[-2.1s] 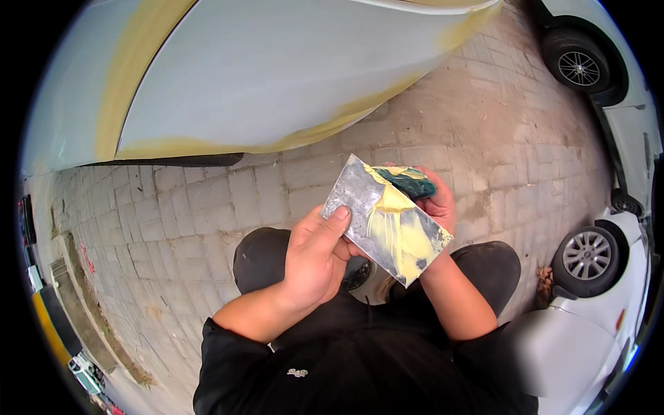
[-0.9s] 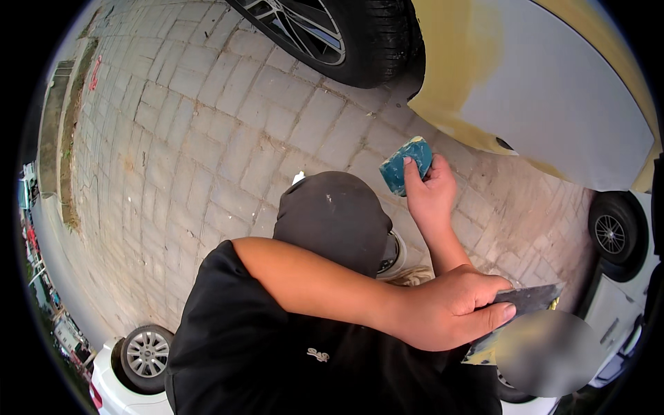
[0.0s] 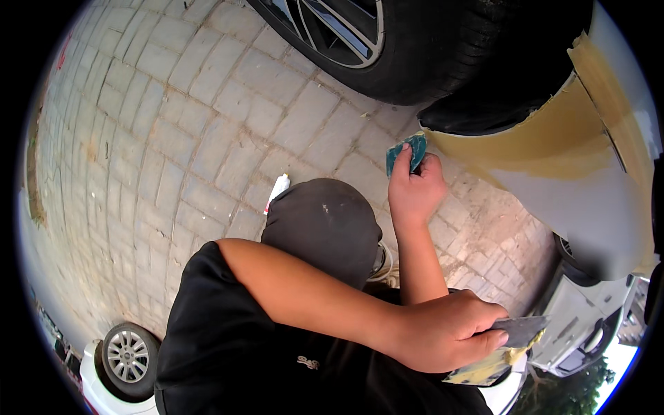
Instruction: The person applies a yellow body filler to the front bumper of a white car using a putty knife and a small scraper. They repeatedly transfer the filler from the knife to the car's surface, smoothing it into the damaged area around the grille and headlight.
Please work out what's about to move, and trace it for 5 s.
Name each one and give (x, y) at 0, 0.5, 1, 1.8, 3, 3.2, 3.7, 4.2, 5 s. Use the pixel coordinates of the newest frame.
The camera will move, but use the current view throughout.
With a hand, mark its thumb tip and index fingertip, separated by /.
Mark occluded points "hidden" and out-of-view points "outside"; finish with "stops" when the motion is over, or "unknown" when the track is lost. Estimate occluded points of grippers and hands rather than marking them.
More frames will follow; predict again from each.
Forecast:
metal putty plate with yellow filler: (506, 348) (498, 312) (496, 302) (613, 351) hidden hidden hidden hidden hidden
small teal scraper: (406, 155) (419, 218) (478, 264) (605, 368) (605, 228) (605, 214) (610, 217) stops
left hand: (504, 339)/(484, 339) (493, 299)/(494, 303) (508, 281)/(506, 276) unknown
right hand: (407, 149)/(412, 161) (419, 218)/(424, 216) (484, 259)/(478, 254) (599, 371)/(606, 366) (608, 226)/(603, 221) (608, 213)/(604, 209) (611, 214)/(609, 210) stops

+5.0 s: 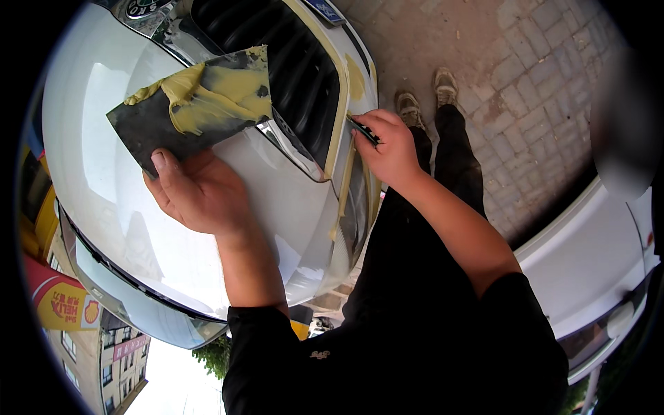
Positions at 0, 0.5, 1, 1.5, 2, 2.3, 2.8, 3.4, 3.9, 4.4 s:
small teal scraper: (364, 131) (377, 124) (353, 113) (351, 124) (360, 123) (367, 132) (360, 106) (348, 126) (375, 115) (361, 137)
right hand: (360, 132)/(358, 120) (374, 124)/(370, 114) (372, 122)/(359, 110) (370, 134)/(356, 120) (361, 126)/(356, 111) (365, 134)/(361, 121) (376, 118)/(363, 103) (368, 140)/(353, 125) (369, 116)/(365, 103) (361, 140)/(355, 127)

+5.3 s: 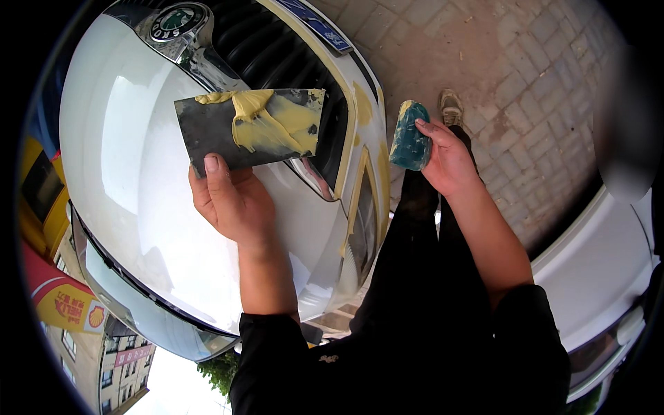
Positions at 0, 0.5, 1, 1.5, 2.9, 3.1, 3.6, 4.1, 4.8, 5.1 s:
metal putty plate with yellow filler: (249, 129) (292, 127) (302, 130) (306, 128) (251, 129) (250, 128) (251, 128) stops
small teal scraper: (410, 136) (414, 122) (339, 136) (329, 153) (374, 114) (381, 90) (375, 85) (362, 83) (366, 102) (368, 115)
left hand: (206, 166)/(210, 135) (253, 161)/(264, 128) (274, 163)/(276, 134) (278, 161)/(280, 136) (209, 176)/(209, 142) (209, 175)/(207, 141) (210, 173)/(210, 140) stops
right hand: (421, 121)/(411, 116) (411, 120)/(410, 109) (364, 140)/(352, 120) (362, 160)/(340, 143) (376, 117)/(369, 107) (379, 93)/(373, 83) (376, 90)/(367, 80) (372, 86)/(362, 79) (377, 105)/(366, 97) (382, 121)/(370, 110)

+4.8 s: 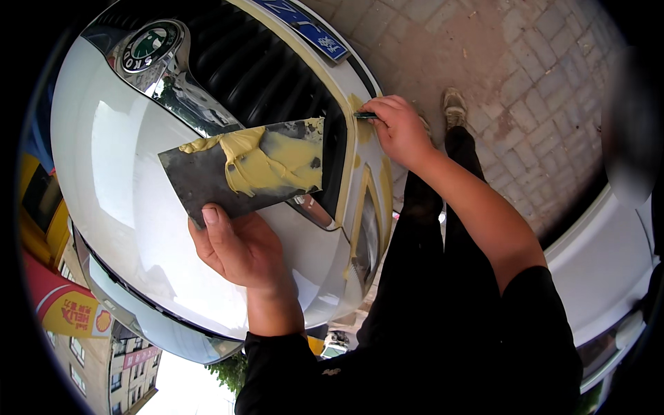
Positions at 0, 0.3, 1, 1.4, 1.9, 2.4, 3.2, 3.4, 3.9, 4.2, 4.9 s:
small teal scraper: (366, 115) (369, 129) (418, 105) (384, 111) (357, 101) (354, 107) (386, 133) (397, 122) (381, 116) (380, 116) (383, 128)
right hand: (378, 117)/(367, 110) (385, 135)/(371, 123) (412, 99)/(409, 94) (383, 113)/(381, 103) (371, 105)/(361, 98) (373, 113)/(365, 112) (382, 127)/(376, 120) (386, 114)/(383, 111) (365, 103)/(370, 103) (363, 102)/(367, 100) (368, 116)/(373, 117)

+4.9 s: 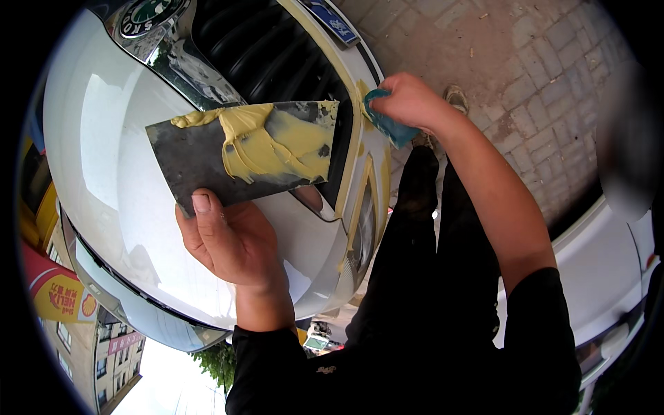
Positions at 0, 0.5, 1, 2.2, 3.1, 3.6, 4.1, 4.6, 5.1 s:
small teal scraper: (389, 118) (408, 128) (386, 92) (393, 100) (405, 112) (379, 85) (369, 85) (363, 86) (361, 102)
right hand: (375, 105)/(379, 106) (389, 111)/(389, 109) (382, 94)/(377, 82) (391, 102)/(386, 92) (391, 93)/(392, 95) (376, 88)/(371, 78) (389, 92)/(373, 80) (386, 96)/(370, 86) (386, 108)/(370, 101)

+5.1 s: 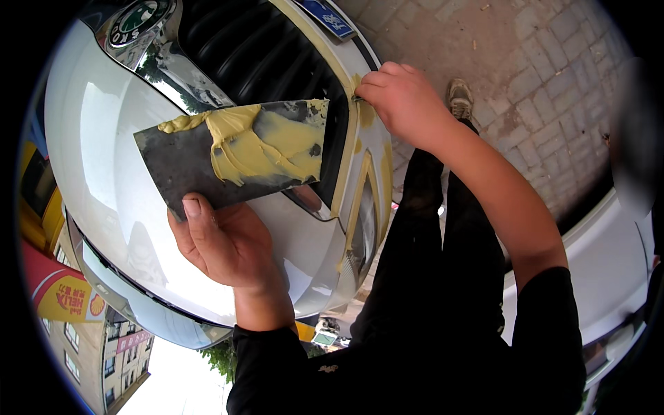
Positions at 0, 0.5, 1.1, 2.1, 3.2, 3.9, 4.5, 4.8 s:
metal putty plate with yellow filler: (233, 153) (234, 153) (235, 154) (236, 150) (231, 156) (245, 141) (289, 243) (325, 372)
small teal scraper: (357, 96) (361, 117) (391, 89) (392, 86) (380, 100) (428, 154) (524, 172) (503, 148)
right hand: (382, 102)/(366, 96) (382, 115)/(366, 107) (385, 93)/(379, 85) (385, 89)/(381, 78) (366, 84)/(372, 83) (404, 137)/(402, 140) (517, 150)/(510, 146) (523, 149)/(498, 132)

